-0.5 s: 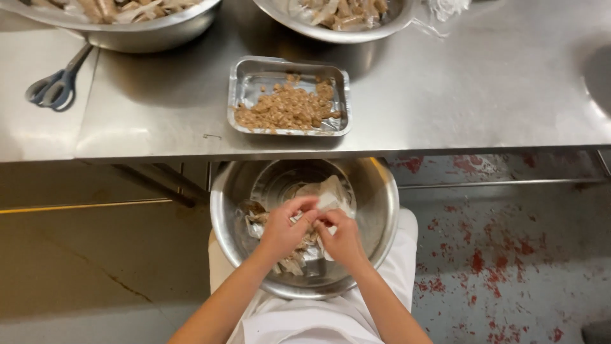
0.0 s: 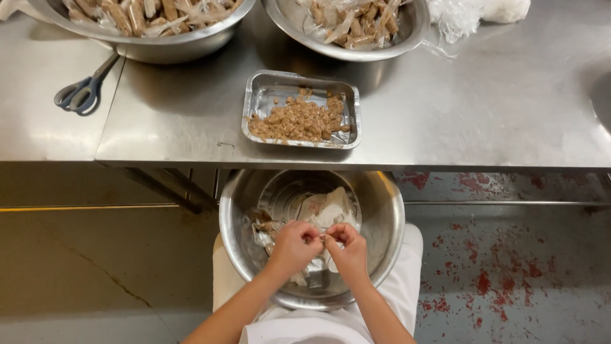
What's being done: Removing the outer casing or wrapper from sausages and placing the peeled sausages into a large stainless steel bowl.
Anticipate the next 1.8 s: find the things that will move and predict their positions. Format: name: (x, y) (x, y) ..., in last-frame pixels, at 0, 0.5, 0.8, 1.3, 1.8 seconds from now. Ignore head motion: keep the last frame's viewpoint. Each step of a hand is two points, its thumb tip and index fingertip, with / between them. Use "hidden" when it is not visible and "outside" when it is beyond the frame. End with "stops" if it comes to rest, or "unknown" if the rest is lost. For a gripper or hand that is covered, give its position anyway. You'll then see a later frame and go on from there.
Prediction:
small brown sausage: (323, 236) (339, 244) (352, 249) (358, 241) (344, 222)
white cloth: (331, 208) (331, 208) (343, 211) (355, 224) (350, 206)
left hand: (315, 240)/(314, 245) (337, 242)/(336, 240) (330, 214)/(333, 202) (353, 220)/(355, 224) (352, 214)/(348, 174)
right hand: (326, 237)/(328, 235) (340, 240)/(337, 240) (355, 231)/(349, 232) (357, 241)/(356, 249) (360, 215)/(351, 209)

